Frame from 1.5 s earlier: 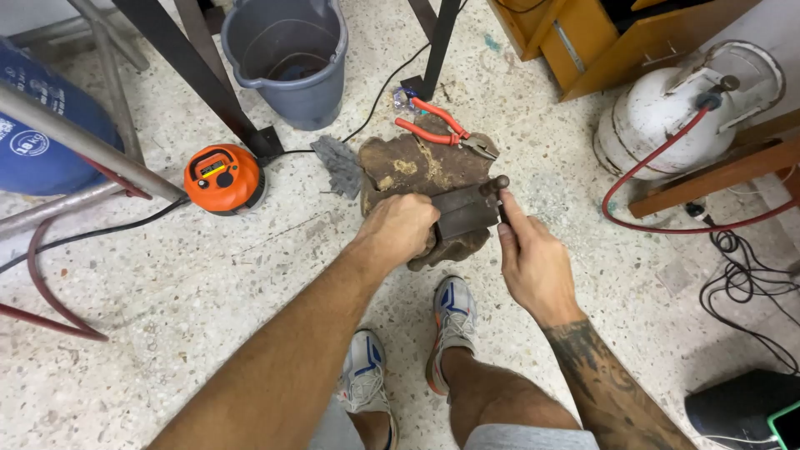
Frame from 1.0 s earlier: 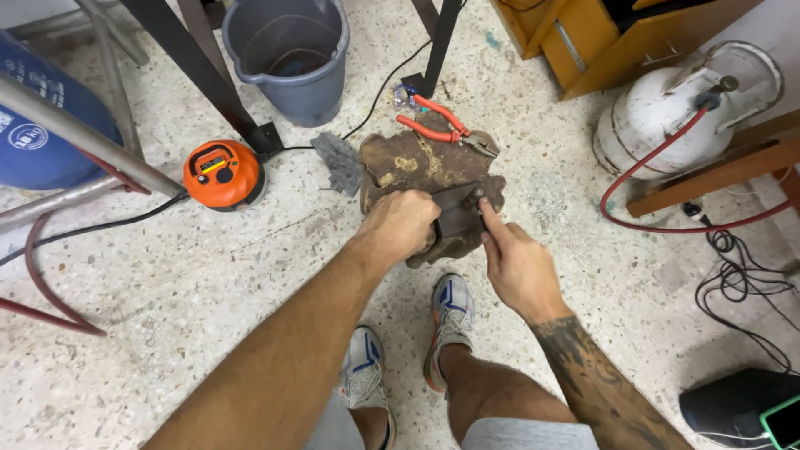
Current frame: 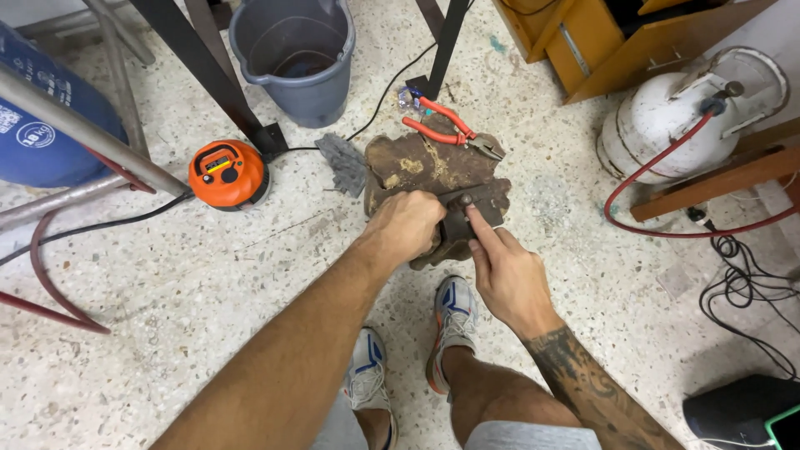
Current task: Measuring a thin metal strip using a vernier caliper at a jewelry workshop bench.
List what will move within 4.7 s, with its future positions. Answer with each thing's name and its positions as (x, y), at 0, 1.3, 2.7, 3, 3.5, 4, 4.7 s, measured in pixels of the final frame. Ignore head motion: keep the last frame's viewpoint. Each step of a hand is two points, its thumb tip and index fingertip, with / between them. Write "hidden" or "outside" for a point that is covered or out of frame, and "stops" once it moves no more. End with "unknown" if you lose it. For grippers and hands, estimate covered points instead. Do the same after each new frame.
ball-tipped steel punch: (455, 205) (488, 187) (471, 188) stops
left hand: (425, 233)/(430, 228) (422, 232)/(429, 229) outside unknown
right hand: (473, 244)/(472, 204) (503, 227)/(502, 189) outside unknown

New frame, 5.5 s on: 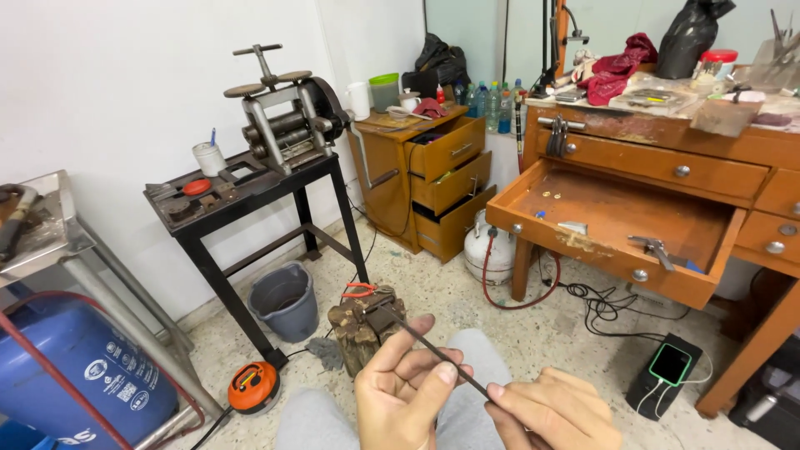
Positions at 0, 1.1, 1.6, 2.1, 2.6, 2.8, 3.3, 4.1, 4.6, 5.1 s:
steel vernier caliper: (655, 251) (655, 251) (656, 241) (523, 288) (415, 344) (419, 349) (414, 370) (420, 379) (425, 375) (428, 378)

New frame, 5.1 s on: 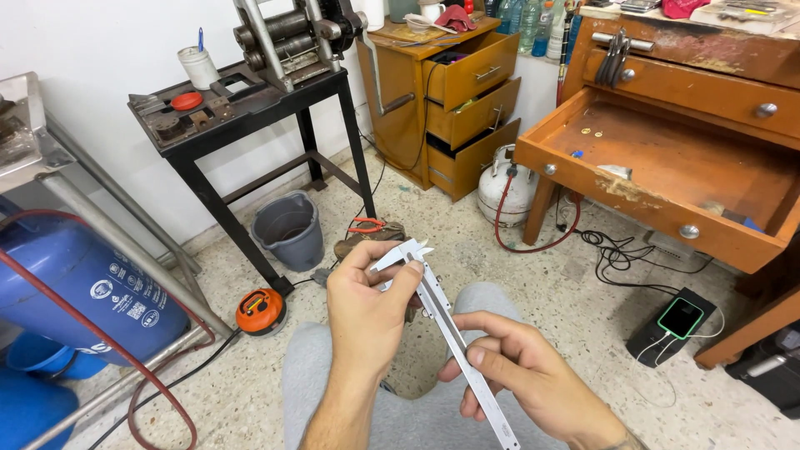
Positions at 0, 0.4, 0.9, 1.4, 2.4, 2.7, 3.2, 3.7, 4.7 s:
steel vernier caliper: (451, 335) (453, 334) (455, 331) (457, 334) (457, 339) (456, 337) (458, 336) (459, 335) (478, 293)
left hand: (417, 262)/(409, 254) (421, 262)/(411, 253) (425, 265)/(415, 252) (430, 270)/(419, 254) (432, 270)/(422, 259) (431, 268)/(421, 258) (434, 266)/(423, 258) (432, 264)/(419, 257) (416, 253)/(394, 248)
right hand: (468, 351)/(442, 326) (472, 352)/(446, 325) (469, 353)/(449, 330) (473, 361)/(454, 330) (478, 371)/(453, 330) (472, 374)/(451, 329) (472, 377)/(455, 327) (474, 371)/(456, 320) (513, 319)/(496, 268)

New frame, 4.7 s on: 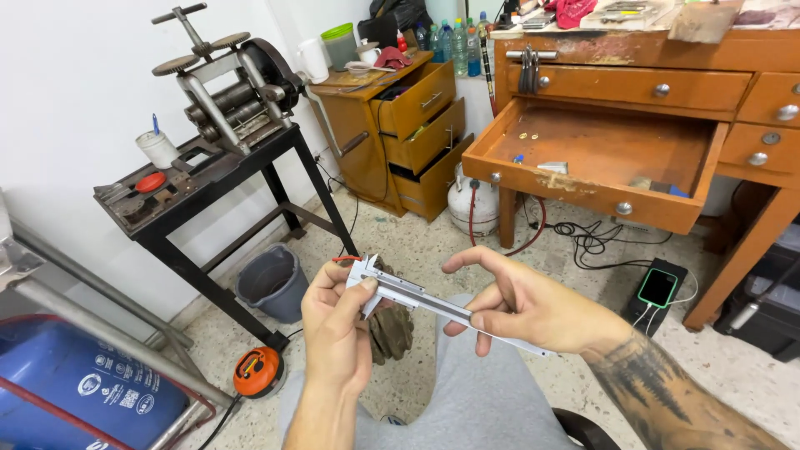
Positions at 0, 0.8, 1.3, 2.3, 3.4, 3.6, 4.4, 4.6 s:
steel vernier caliper: (431, 304) (452, 305) (452, 306) (460, 314) (470, 319) (469, 321) (458, 342) (459, 339)
left hand: (372, 280)/(353, 279) (400, 285)/(382, 291) (399, 284)/(379, 290) (415, 289)/(396, 284) (422, 287)/(401, 288) (421, 287)/(400, 288) (398, 336)/(372, 324) (397, 335)/(371, 321)
right hand: (467, 320)/(447, 277) (495, 320)/(471, 270) (494, 321)/(469, 270) (499, 339)/(478, 287) (510, 346)/(490, 295) (508, 348)/(490, 297) (525, 352)/(501, 325) (528, 357)/(501, 337)

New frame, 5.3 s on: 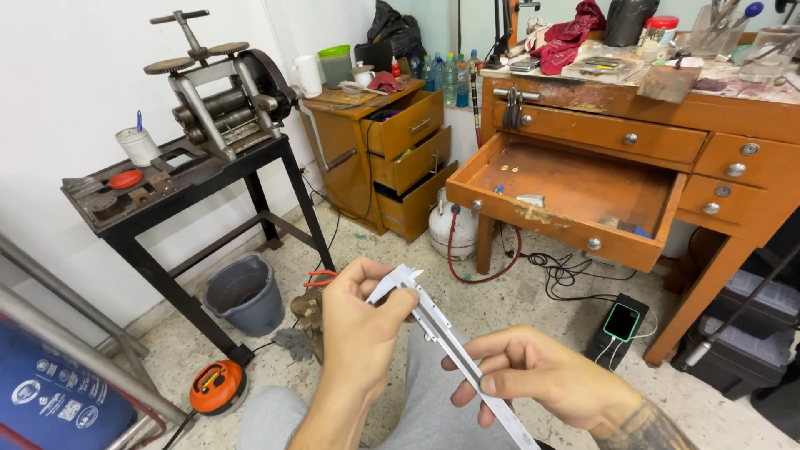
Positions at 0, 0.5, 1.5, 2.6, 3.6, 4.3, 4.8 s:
steel vernier caliper: (452, 349) (459, 345) (460, 344) (455, 335) stops
left hand: (411, 292)/(398, 286) (423, 283)/(414, 275) (423, 283)/(413, 276) (419, 277)/(407, 271) (416, 278)/(402, 273) stops
right hand: (475, 385)/(444, 371) (482, 382)/(447, 366) (483, 382)/(448, 364) (474, 369)/(444, 352) stops

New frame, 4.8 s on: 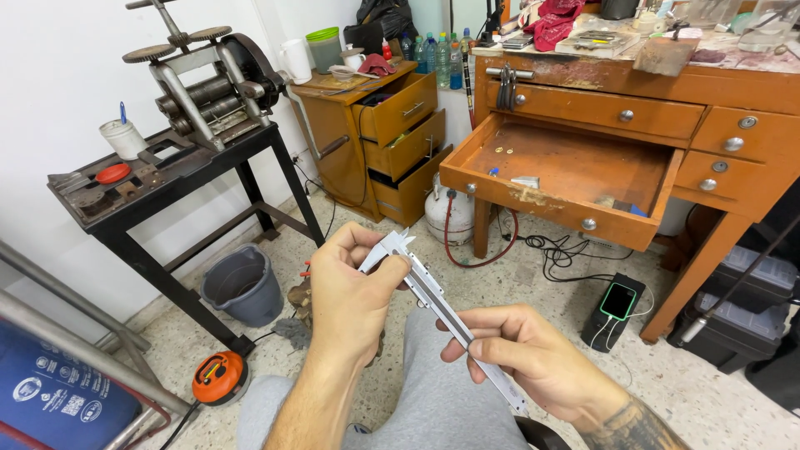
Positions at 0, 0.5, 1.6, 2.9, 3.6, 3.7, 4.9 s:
thin metal strip: hidden hidden hidden hidden (369, 314) (362, 321) (382, 356)
steel vernier caliper: (446, 314) (444, 312) (442, 334) (446, 333) (444, 346) (446, 348) (464, 390)
left hand: (405, 257)/(390, 255) (401, 256)/(387, 255) (400, 285)/(382, 274) (409, 285)/(391, 274) (392, 338)/(371, 318) (392, 343)/(363, 311) (337, 363)/(338, 365)
right hand: (467, 349)/(436, 332) (466, 347)/(434, 325) (468, 369)/(438, 343) (476, 381)/(449, 348) (494, 359)/(462, 349) (496, 365)/(465, 350) (487, 405)/(471, 385)

